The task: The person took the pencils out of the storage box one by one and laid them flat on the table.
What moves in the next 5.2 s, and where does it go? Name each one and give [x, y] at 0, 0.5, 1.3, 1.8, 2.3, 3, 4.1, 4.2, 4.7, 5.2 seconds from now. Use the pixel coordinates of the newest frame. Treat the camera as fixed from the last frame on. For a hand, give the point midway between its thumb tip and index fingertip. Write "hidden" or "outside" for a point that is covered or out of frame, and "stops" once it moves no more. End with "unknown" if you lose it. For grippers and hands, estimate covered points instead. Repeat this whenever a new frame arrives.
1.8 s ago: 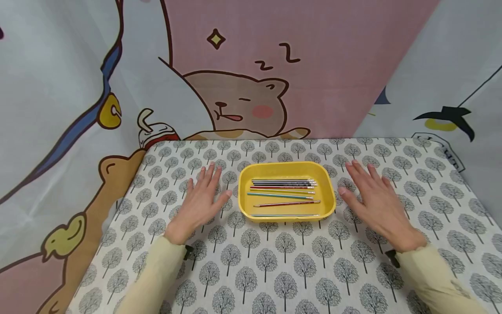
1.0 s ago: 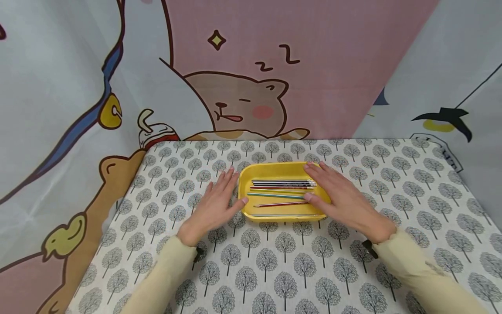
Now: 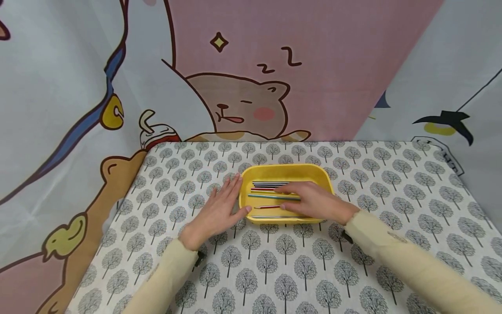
red pencil: [286, 207] [286, 207] [286, 207] [286, 206] [287, 205] [294, 192] [326, 187] [333, 189] [358, 187] [376, 187]
right hand: [283, 200] [281, 201] [274, 209] [280, 212] [281, 207] [286, 194] [321, 190] [328, 190] [355, 189] [370, 189]

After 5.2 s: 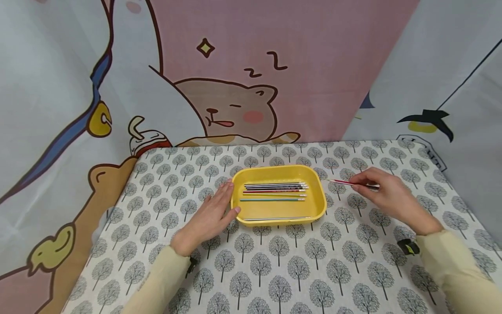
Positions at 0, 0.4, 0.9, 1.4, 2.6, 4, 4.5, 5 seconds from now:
right hand: [358, 187] [359, 189] [355, 190] [351, 191] [351, 192] [352, 189] [344, 176] [312, 180]

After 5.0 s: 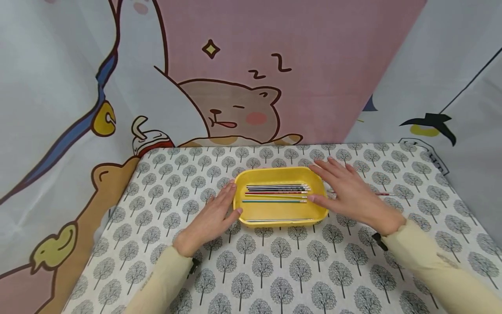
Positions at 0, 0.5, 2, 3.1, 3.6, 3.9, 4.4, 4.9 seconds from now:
light blue pencil: [275, 201] [275, 201] [275, 201] [275, 201] [276, 202] [277, 197] [279, 189] [285, 180]
right hand: [315, 181] [287, 182] [256, 190] [259, 204] [261, 203] [261, 198] [262, 190] [268, 181]

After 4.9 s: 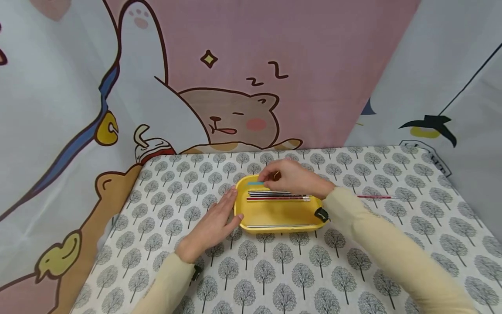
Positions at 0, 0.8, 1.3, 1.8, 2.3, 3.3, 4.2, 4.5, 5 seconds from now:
light blue pencil: [283, 184] [315, 180] [338, 183] [360, 193] [363, 198] [365, 203] stops
right hand: [268, 186] [301, 182] [324, 184] [346, 192] [354, 199] [352, 203] stops

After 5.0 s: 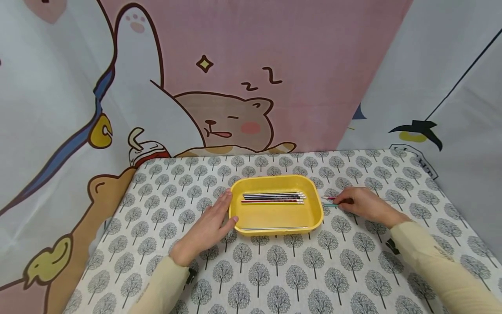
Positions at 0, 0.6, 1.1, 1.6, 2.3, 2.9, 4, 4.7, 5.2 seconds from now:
right hand: [342, 206] [342, 206] [337, 194] [315, 184] [280, 185] [262, 181] [257, 197] [258, 207] [262, 207]

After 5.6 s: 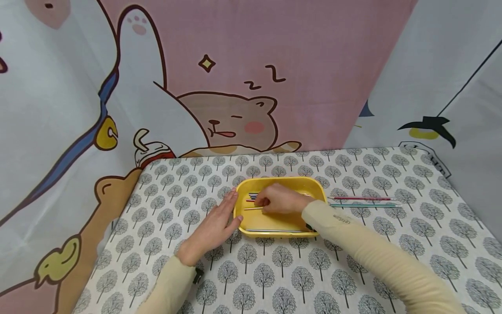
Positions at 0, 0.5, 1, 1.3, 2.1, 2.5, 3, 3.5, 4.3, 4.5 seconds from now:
yellow pencil: [276, 208] [276, 209] [277, 209] [277, 202] [276, 192] [279, 186] [299, 184] [320, 187] [353, 198] [359, 201]
right hand: [264, 209] [265, 210] [264, 207] [264, 204] [264, 192] [269, 186] [288, 184] [310, 187] [342, 196] [349, 200]

